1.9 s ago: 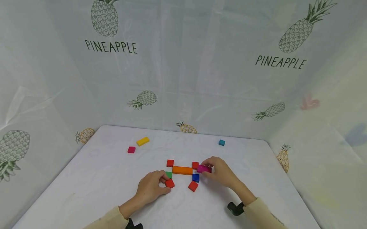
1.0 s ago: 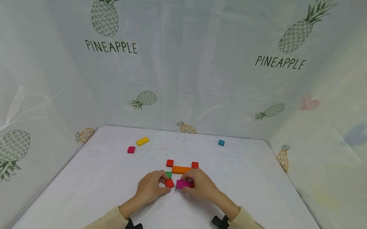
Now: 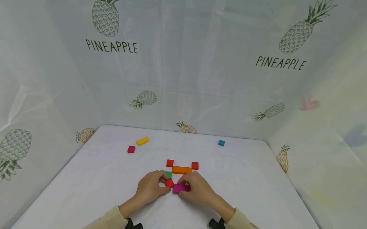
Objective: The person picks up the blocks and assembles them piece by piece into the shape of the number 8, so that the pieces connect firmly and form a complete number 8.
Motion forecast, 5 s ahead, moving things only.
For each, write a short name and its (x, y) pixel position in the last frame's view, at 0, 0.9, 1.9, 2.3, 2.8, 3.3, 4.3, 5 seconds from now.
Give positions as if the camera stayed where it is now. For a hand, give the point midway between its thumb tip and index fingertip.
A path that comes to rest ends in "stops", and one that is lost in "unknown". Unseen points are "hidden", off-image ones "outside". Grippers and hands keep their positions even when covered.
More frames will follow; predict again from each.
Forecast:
right hand: (178, 193) (178, 194) (178, 194) (178, 194) (178, 194) (180, 189) (218, 148) (225, 144)

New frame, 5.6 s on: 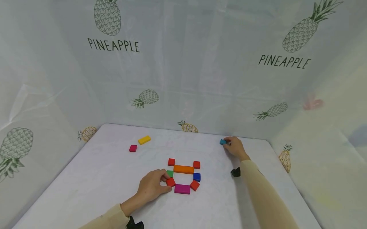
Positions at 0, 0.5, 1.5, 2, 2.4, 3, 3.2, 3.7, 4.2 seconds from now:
small teal block: (223, 142) (215, 145) (195, 155) stops
right hand: (226, 144) (218, 146) (197, 157) (196, 159) stops

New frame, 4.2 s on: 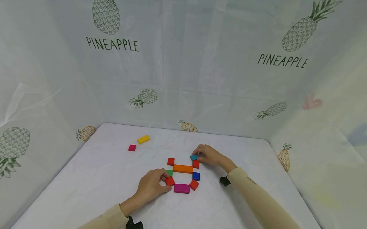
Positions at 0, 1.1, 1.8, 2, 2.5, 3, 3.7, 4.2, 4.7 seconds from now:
small pink block: (132, 148) (132, 148) (132, 148) (132, 148) (132, 147) (134, 147) (156, 149) (169, 151) (172, 153)
left hand: (170, 188) (164, 180) (133, 150) (130, 149) (132, 150) (134, 150) (157, 153) (170, 153) (173, 156)

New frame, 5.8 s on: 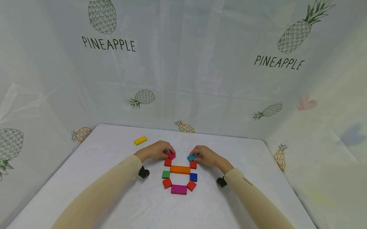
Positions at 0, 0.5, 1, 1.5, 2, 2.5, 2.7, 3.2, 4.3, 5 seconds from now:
left hand: (172, 159) (173, 158) (173, 158) (173, 159) (173, 158) (172, 157) (170, 156) (158, 145) (139, 141) (139, 141)

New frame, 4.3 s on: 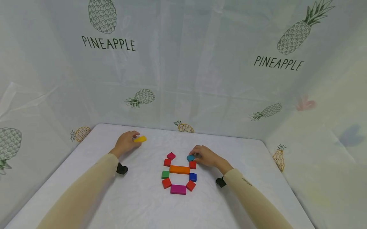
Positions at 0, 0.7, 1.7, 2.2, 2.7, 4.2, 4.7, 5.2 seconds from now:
long yellow block: (140, 140) (140, 140) (146, 140) (155, 141) (163, 142) (180, 150) (181, 152) (181, 153)
left hand: (139, 140) (139, 141) (146, 142) (155, 143) (163, 144) (180, 153) (182, 154) (182, 156)

